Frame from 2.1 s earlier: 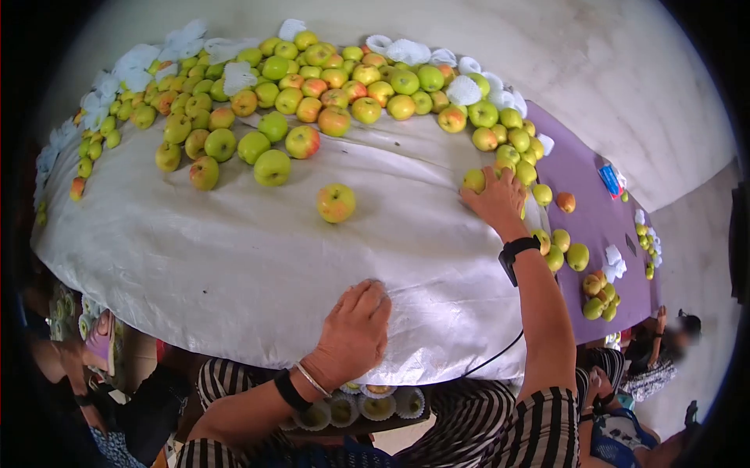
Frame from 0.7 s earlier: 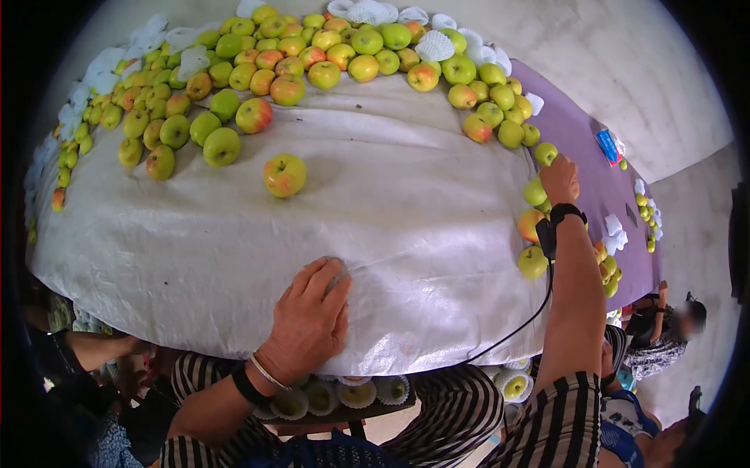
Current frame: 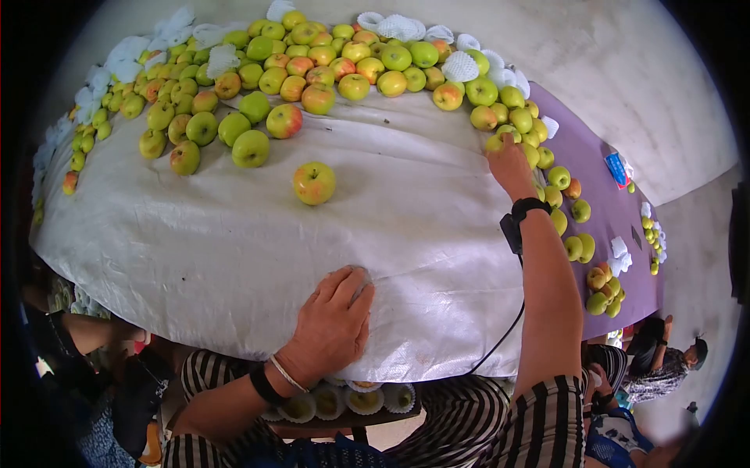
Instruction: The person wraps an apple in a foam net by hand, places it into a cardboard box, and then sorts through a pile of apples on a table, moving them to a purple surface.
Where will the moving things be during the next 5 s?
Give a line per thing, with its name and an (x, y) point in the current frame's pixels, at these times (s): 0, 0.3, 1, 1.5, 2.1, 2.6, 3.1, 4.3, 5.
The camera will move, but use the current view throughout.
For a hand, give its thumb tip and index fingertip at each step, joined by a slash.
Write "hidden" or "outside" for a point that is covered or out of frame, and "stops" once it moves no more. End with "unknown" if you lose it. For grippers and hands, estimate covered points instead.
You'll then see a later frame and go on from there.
green apple: (554, 221) (554, 221) (554, 221) (554, 221) (564, 211) (573, 208) (577, 217) hidden hidden
red-yellow apple: (496, 144) (492, 145) (574, 210) (587, 209) (587, 209) (587, 209) (587, 209) (587, 209) hidden
green apple: (509, 135) (510, 135) (533, 197) (533, 197) (533, 197) (533, 197) (533, 197) (571, 196) hidden
yellow-green apple: (541, 280) (541, 280) (541, 280) (541, 280) (541, 280) (541, 280) (569, 246) hidden hidden
right hand: (491, 150)/(505, 138) (484, 152)/(500, 136) (573, 207)/(577, 208) (530, 254)/(550, 226) (548, 234)/(553, 215) (575, 213)/(579, 211) (563, 264)/(561, 250) (559, 215)/(566, 199) (437, 118)/(452, 94)

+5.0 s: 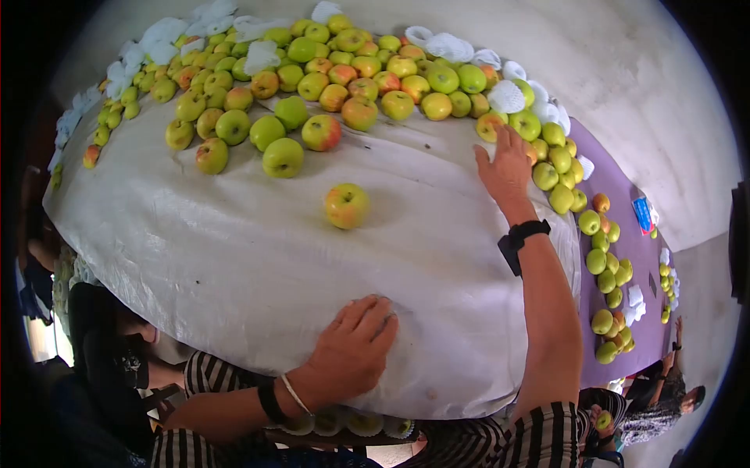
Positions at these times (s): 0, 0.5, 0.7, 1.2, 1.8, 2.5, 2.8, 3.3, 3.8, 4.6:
yellow-green apple: (397, 105) (397, 105) (397, 105) (397, 105) (397, 105) (455, 159) (487, 173) (580, 280) (580, 280) (589, 274)
yellow apple: (436, 105) hidden hidden hidden hidden (461, 130) (515, 174) (594, 258) (596, 251) (600, 250)
right hand: (479, 150)/(497, 127) (382, 103)/(406, 80) (383, 98)/(401, 79) (376, 79)/(406, 72) (381, 95)/(409, 87) (450, 140)/(471, 133) (504, 185)/(524, 173) (587, 262)/(605, 259) (591, 257)/(607, 256) (583, 275)/(594, 260)

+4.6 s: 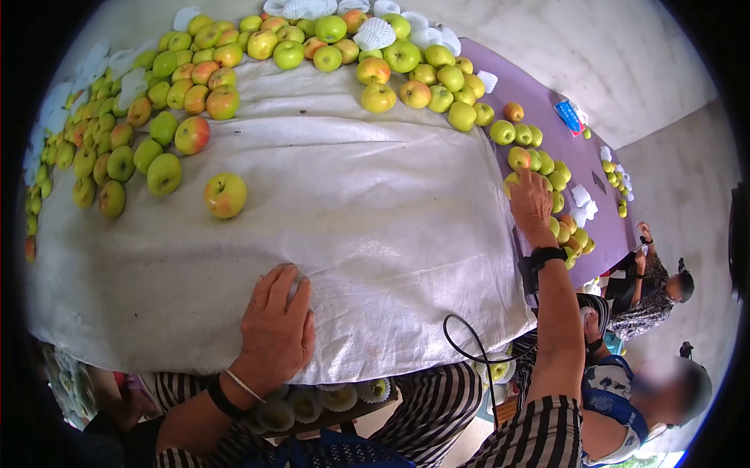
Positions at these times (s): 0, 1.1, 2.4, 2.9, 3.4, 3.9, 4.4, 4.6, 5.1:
green apple with orange blush: (223, 102) (223, 102) (223, 102) (223, 102) (247, 113) (245, 143) stops
yellow apple with red blush: hidden (197, 86) (201, 85) (215, 84) (256, 82) (281, 100) (498, 164) (512, 181) (514, 151)
right hand: (508, 187)/(515, 169) (464, 109)/(472, 94) (207, 106)/(207, 73) (219, 102)/(228, 67) (251, 96)/(269, 70) (281, 124)/(289, 92) (481, 173)/(499, 148) (498, 189)/(516, 170) (503, 154)/(525, 148)

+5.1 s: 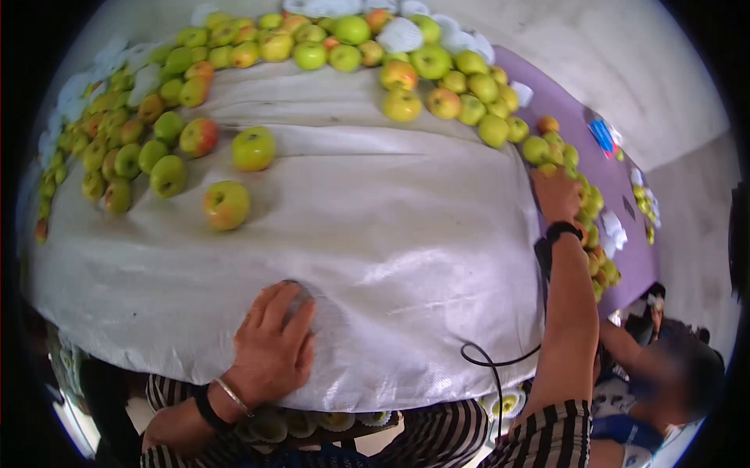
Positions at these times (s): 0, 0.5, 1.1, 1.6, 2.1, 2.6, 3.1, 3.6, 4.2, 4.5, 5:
yellow apple with brown blemish: (275, 46) (275, 46) (275, 44) (281, 48) (272, 63) (247, 72) (274, 93) (294, 148) (372, 223) (383, 231) (422, 221)
left hand: (304, 340)/(309, 305) (307, 345)/(306, 307) (301, 345)/(300, 304) (298, 348)/(295, 307) (295, 348)/(296, 307) (294, 346)/(294, 308) (300, 345)/(301, 308) (300, 345)/(301, 308) (304, 342)/(303, 306) (307, 340)/(306, 306) (315, 365)/(310, 339)
right hand: (536, 174)/(559, 169) (392, 116)/(404, 87) (267, 58)/(280, 30) (269, 68)/(278, 30) (268, 87)/(270, 43) (235, 81)/(243, 60) (270, 77)/(261, 80) (297, 122)/(271, 137) (360, 240)/(359, 208) (363, 253)/(373, 218) (390, 236)/(422, 204)

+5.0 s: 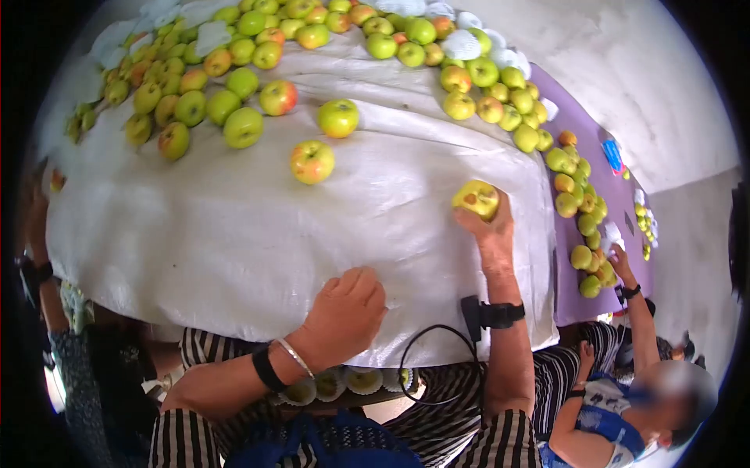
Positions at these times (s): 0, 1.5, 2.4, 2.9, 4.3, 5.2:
yellow apple with brown blemish: (476, 201) (376, 137) stops
green apple with orange blush: (337, 118) (322, 124) hidden hidden (338, 118) (338, 118)
left hand: (377, 317)/(379, 291) (377, 317)/(375, 294) (376, 316)/(369, 297) (376, 314)/(371, 296) (376, 307)/(376, 293) (379, 298)/(375, 287)
right hand: (456, 209)/(478, 188) (292, 143)/(294, 115) (205, 118)/(220, 80) (234, 84)/(244, 80) (418, 101)/(429, 100) (399, 48)/(429, 13)

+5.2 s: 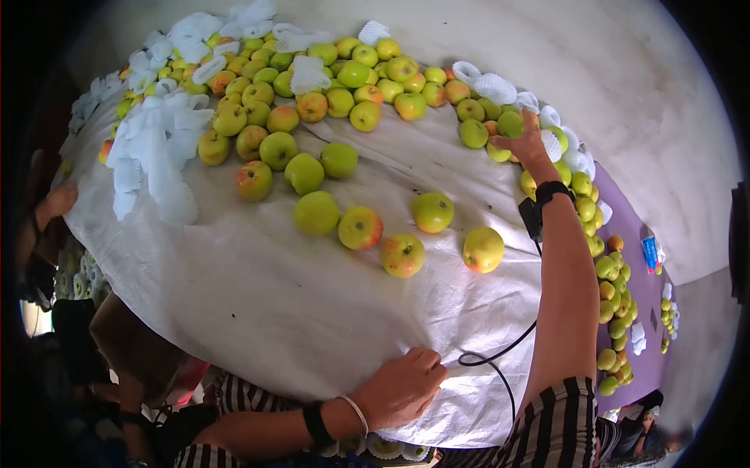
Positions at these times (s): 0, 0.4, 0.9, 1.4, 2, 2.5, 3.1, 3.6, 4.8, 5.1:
small peach-colored apple: hidden hidden (489, 135) (489, 135) (489, 135) (457, 134) (459, 137) (449, 154) (516, 186) (511, 196)
bright green apple: (510, 123) (492, 129) (465, 114) (452, 118) (435, 124) stops
green apple: (473, 133) (473, 133) (442, 124) (411, 130) (404, 124) stops
small green apple: (499, 150) (480, 152) (446, 149) (439, 158) stops
right hand: (491, 142)/(522, 108) (477, 153)/(505, 115) (443, 130)/(475, 116) (413, 138)/(429, 123) (505, 135)/(505, 126) (468, 152)/(458, 119) (471, 145)/(472, 119) (491, 148)/(468, 115) (551, 166)/(490, 164) (508, 195)/(507, 168)

